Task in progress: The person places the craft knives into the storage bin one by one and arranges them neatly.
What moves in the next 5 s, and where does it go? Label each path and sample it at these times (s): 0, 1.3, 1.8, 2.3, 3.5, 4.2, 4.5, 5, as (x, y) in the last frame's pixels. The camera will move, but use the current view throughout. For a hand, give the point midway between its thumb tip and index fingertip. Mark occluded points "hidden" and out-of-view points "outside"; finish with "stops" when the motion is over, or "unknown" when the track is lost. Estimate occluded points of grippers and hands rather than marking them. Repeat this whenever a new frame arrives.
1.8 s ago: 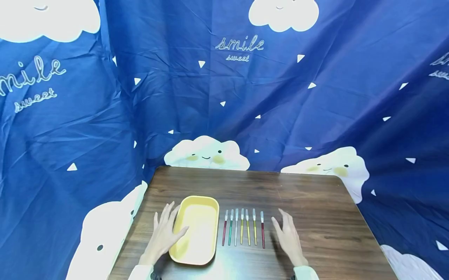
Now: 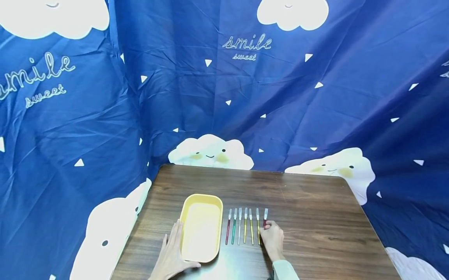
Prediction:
red craft knife: (264, 226) (192, 235) (189, 238) stops
right hand: (269, 226) (199, 234) (197, 234) (197, 230) (257, 218) (265, 227) stops

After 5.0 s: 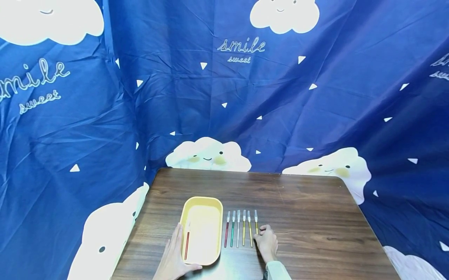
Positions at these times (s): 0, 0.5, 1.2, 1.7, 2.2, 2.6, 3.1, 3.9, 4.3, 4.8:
gold craft knife: (257, 228) (258, 228) (251, 225) (231, 224) (210, 230) (199, 236) (193, 240) (191, 241) stops
right hand: (263, 232) (262, 232) (256, 226) (236, 226) (216, 233) (205, 236) (198, 242) (198, 245) (199, 241) (210, 231)

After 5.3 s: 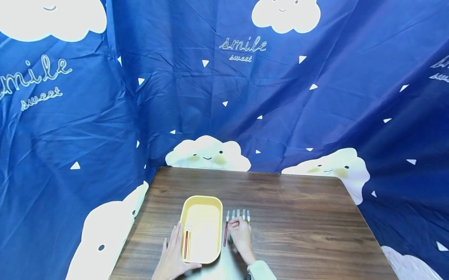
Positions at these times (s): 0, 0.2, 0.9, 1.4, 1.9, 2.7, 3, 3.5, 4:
gold craft knife: (249, 222) (249, 222) (250, 227) (250, 227) (251, 228) (237, 226) (222, 225) (203, 233) (195, 238)
right hand: (235, 225) (244, 225) (255, 231) (255, 231) (255, 232) (243, 228) (229, 229) (210, 234) (202, 240)

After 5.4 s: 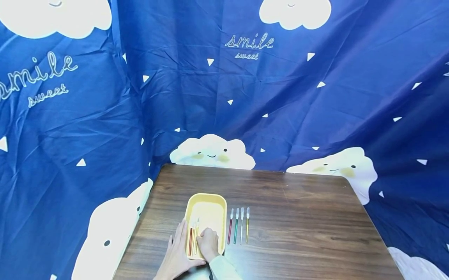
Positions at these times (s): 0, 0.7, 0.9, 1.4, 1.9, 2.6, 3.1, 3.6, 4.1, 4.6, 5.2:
gold craft knife: (248, 225) (248, 225) (248, 225) (248, 225) (248, 225) (248, 225) (248, 225) (247, 225) (246, 221) (231, 219) (214, 222)
right hand: (204, 237) (216, 224) (221, 222) (238, 220) (249, 225) (253, 228) (252, 231) (252, 230) (250, 223) (236, 221) (218, 226)

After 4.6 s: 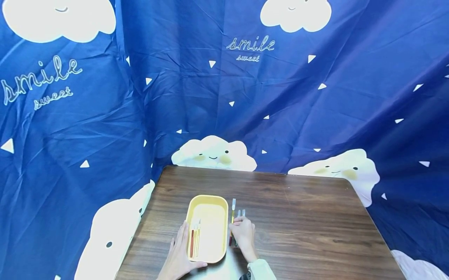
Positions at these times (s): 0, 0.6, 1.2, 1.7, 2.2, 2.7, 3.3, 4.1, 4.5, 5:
gold craft knife: (232, 220) (215, 224) (205, 231) (201, 237) stops
right hand: (237, 223) (220, 227) (211, 234) (207, 242) (207, 244) (207, 243) (212, 229) (234, 220) (245, 222) (248, 226)

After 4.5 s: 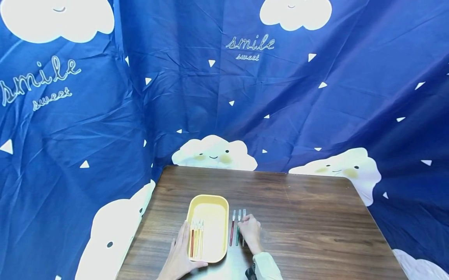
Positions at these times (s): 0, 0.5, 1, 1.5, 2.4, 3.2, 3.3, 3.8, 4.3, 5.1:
silver craft knife: (244, 226) (244, 226) (244, 227) (243, 226) (244, 226) (220, 225) (217, 226) (207, 231) (202, 236) (202, 239)
right hand: (246, 222) (249, 225) (250, 230) (249, 231) (248, 227) (226, 227) (224, 227) (213, 232) (209, 237) (209, 243)

